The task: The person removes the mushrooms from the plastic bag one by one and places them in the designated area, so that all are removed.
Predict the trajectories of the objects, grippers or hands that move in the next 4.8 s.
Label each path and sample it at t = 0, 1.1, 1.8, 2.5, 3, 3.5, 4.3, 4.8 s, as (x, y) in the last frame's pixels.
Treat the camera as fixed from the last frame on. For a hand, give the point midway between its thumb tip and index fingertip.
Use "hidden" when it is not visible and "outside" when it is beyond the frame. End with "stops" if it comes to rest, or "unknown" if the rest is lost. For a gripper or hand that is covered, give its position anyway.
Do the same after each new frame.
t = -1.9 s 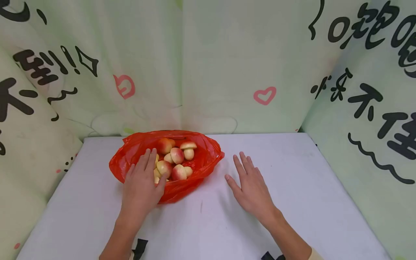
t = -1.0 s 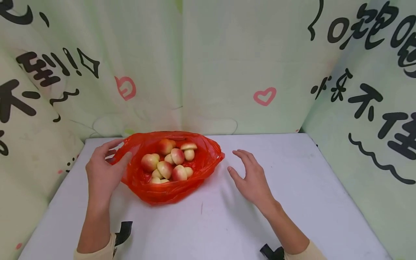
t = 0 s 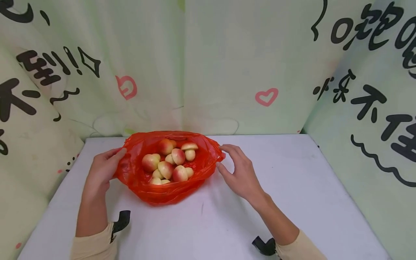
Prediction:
right hand: (223, 155) (205, 156) (197, 159) (189, 164) (187, 169) stops

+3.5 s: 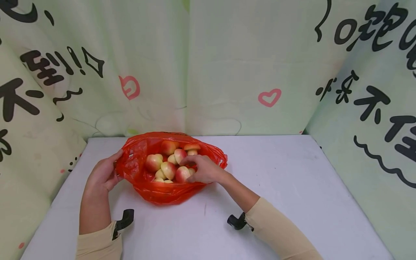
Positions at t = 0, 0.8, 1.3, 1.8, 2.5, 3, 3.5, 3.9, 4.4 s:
red-capped toy mushroom: (184, 174) (184, 175) (184, 173) (185, 171) (187, 168) (192, 162) (200, 153) (207, 146) (217, 140)
right hand: (190, 171) (190, 173) (190, 171) (190, 169) (190, 165) (195, 160) (204, 151) (211, 145) (222, 137)

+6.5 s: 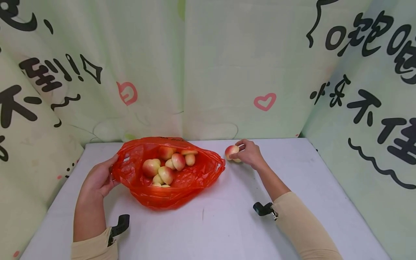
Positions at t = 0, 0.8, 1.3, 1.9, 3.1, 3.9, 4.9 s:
right hand: (239, 150) (238, 150) (239, 144) (232, 137) (205, 148) (181, 165) (167, 185)

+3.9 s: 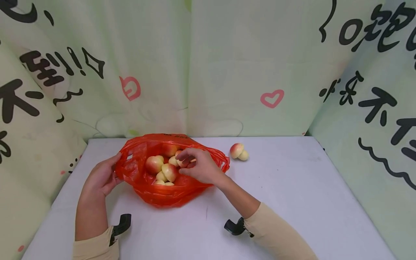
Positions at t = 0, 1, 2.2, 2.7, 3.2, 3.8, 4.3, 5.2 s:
red-capped toy mushroom: (163, 183) (163, 183) (162, 188) (162, 188) (162, 188) (164, 187) (167, 182) (173, 173)
right hand: (185, 164) (171, 183) (169, 187) (170, 186) (170, 186) (171, 185) (174, 179) (181, 170)

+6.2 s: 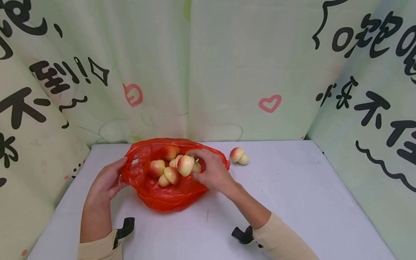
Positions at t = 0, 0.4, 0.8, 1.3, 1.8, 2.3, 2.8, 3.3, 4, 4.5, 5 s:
red-capped toy mushroom: (188, 165) (196, 161) (205, 157) (217, 155) (229, 153) (239, 154) (242, 161) (241, 167) (239, 169) stops
right hand: (196, 163) (204, 159) (212, 155) (223, 152) (236, 151) (245, 151) (249, 158) (248, 164) stops

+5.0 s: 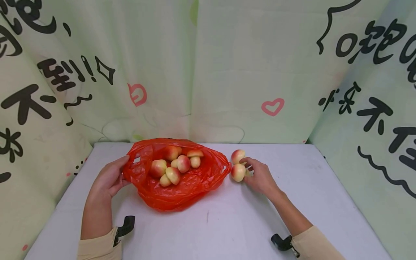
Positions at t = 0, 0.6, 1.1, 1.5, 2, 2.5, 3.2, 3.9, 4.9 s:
right hand: (247, 169) (248, 169) (249, 167) (252, 161) (241, 156) (229, 155) (210, 160) (195, 164) (177, 173)

